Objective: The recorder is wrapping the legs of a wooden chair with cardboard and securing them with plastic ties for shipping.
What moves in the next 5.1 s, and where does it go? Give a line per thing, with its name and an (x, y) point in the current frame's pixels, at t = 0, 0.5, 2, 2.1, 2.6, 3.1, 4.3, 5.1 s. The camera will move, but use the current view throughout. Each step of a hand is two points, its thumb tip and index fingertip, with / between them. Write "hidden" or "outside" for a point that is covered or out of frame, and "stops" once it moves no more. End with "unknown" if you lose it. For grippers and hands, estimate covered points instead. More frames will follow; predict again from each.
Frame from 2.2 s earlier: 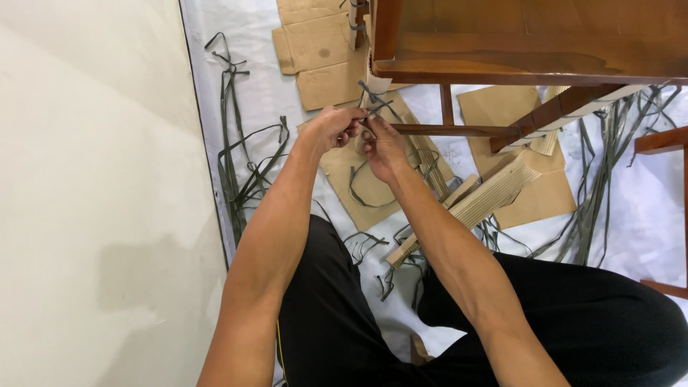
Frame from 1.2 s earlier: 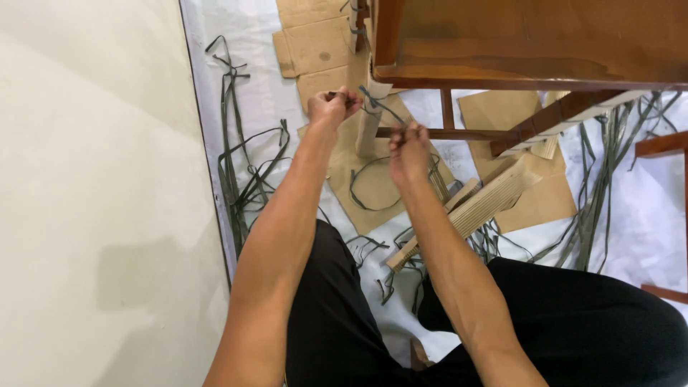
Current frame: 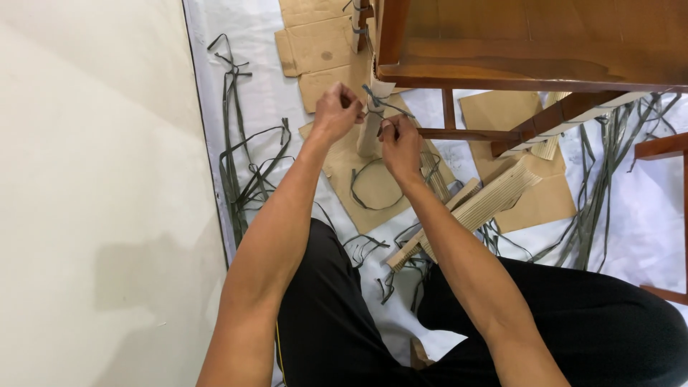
dark green plastic tie: (365, 206) (365, 206) (365, 206) (365, 206) (365, 206) (365, 206) (365, 206) (357, 193)
left hand: (360, 99)/(354, 101) (368, 112)/(363, 108) (366, 120)/(360, 125) (365, 119)/(361, 123) (372, 120)/(366, 114) (369, 118)/(359, 115) (357, 102)/(356, 99) (350, 113)/(350, 105)
right hand: (386, 121)/(385, 126) (387, 123)/(382, 124) (376, 118)/(371, 124) (377, 118)/(373, 122) (378, 118)/(374, 122) (373, 118)/(368, 121) (383, 119)/(375, 125) (364, 192)/(361, 183)

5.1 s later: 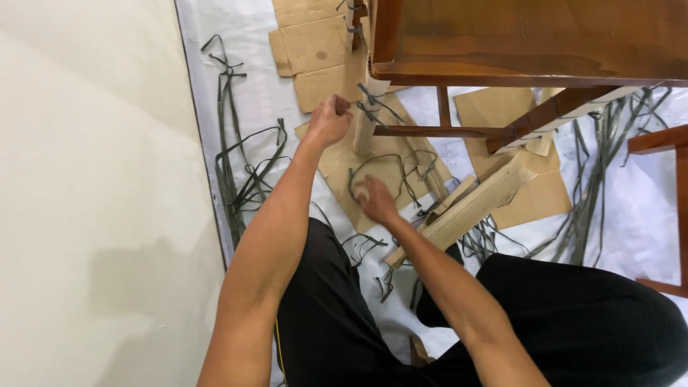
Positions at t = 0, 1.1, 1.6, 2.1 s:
dark green plastic tie: (355, 193) (365, 176) (373, 167) (411, 186)
left hand: (347, 113)/(346, 105) (374, 152)/(365, 156) (356, 136)/(350, 134) (343, 117)/(340, 116)
right hand: (362, 192)/(358, 182) (366, 186)/(362, 181) (382, 186)/(377, 188) (409, 192)/(401, 193)

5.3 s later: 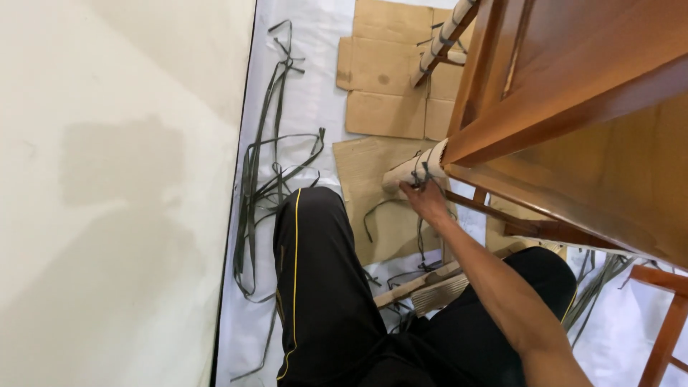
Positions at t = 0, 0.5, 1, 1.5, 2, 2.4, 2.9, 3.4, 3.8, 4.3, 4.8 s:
dark green plastic tie: (418, 191) (418, 202) (411, 208) (426, 238) (420, 251) (424, 214) (410, 207) (400, 210) (402, 183) (401, 196) (400, 195)
right hand: (399, 184)/(410, 186) (397, 186)/(406, 194) (387, 190)/(402, 189) (401, 203)/(408, 193) (399, 218)/(397, 202) (410, 209)/(421, 194) (408, 218)/(411, 213) (397, 219)/(400, 214) (403, 206)/(408, 194) (398, 206)/(397, 195) (400, 202)/(401, 196)

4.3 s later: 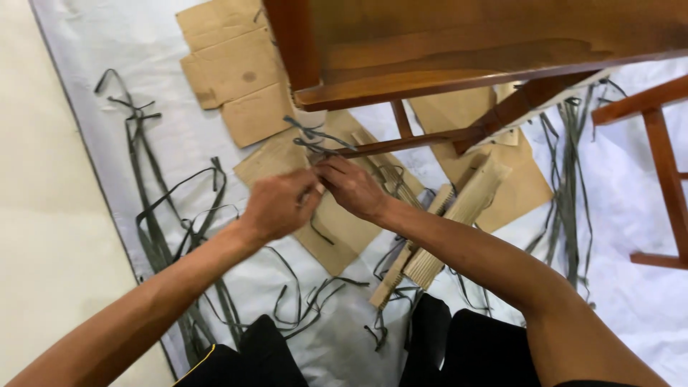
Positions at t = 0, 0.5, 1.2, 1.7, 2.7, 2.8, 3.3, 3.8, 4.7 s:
dark green plastic tie: (318, 167) (319, 168) (311, 153) stops
left hand: (321, 189)/(315, 185) (312, 170)/(308, 164) (290, 154)/(293, 158) (283, 137)/(291, 148) (305, 158)/(304, 158) (308, 156)/(305, 158) (310, 156)/(315, 165) (309, 156)/(312, 160) (307, 162)/(307, 154)
right hand: (327, 180)/(316, 169) (322, 175)/(316, 167) (333, 161)/(337, 158) (341, 172)/(336, 168) (328, 163)/(330, 159) (326, 167)/(328, 170) (315, 168)/(312, 173) (322, 156)/(316, 162) (319, 156)/(319, 166)

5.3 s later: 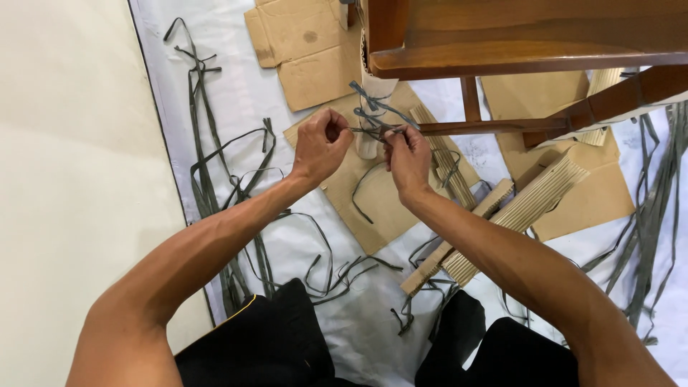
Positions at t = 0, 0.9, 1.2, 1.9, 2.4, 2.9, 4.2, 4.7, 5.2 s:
dark green plastic tie: (449, 166) (449, 166) (438, 166) (423, 152) (430, 98) (394, 115) (362, 147) (359, 150) (357, 145)
left hand: (348, 131)/(343, 130) (323, 184)/(321, 176) (315, 184)/(312, 176) (315, 177)/(315, 168) (338, 115)/(337, 97) (358, 97)/(357, 89) (354, 140)/(351, 144) (358, 142)/(359, 150) (359, 144)/(359, 150)
right hand: (390, 132)/(386, 139) (413, 188)/(408, 176) (437, 159)/(434, 152) (426, 154)/(432, 152) (430, 78)/(433, 90) (386, 108)/(383, 112) (360, 163)/(363, 163) (346, 161)/(340, 174) (365, 146)/(369, 143)

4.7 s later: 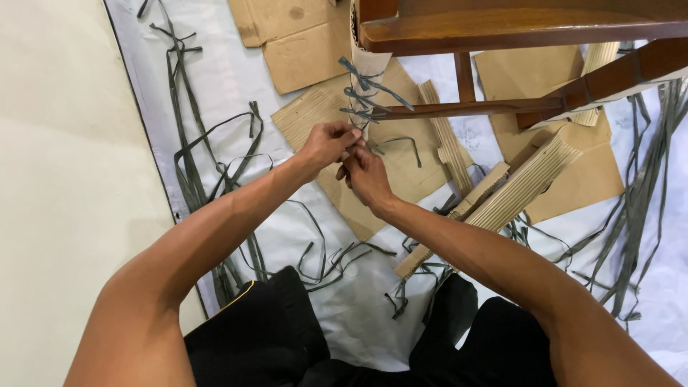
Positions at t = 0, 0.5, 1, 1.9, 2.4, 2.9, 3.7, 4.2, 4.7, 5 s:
dark green plastic tie: (360, 140) (358, 135) (357, 136) (363, 133) (357, 134) (361, 133) (365, 126) (373, 126) (372, 119) (372, 118)
left hand: (357, 132)/(359, 140) (359, 134)/(358, 140) (358, 129)/(355, 134) (361, 137)/(359, 135) (352, 130)/(353, 143) (355, 134)/(353, 145) (348, 116)/(345, 128) (334, 112)/(337, 121) (363, 123)/(358, 116) (359, 116)/(355, 114)
right hand: (345, 151)/(339, 165) (366, 136)/(369, 133) (355, 150)/(356, 155) (370, 129)/(367, 136) (366, 137)/(356, 144) (366, 137)/(362, 139) (391, 137)/(386, 137) (401, 132)/(399, 134) (373, 129)/(377, 124) (383, 125)/(383, 126)

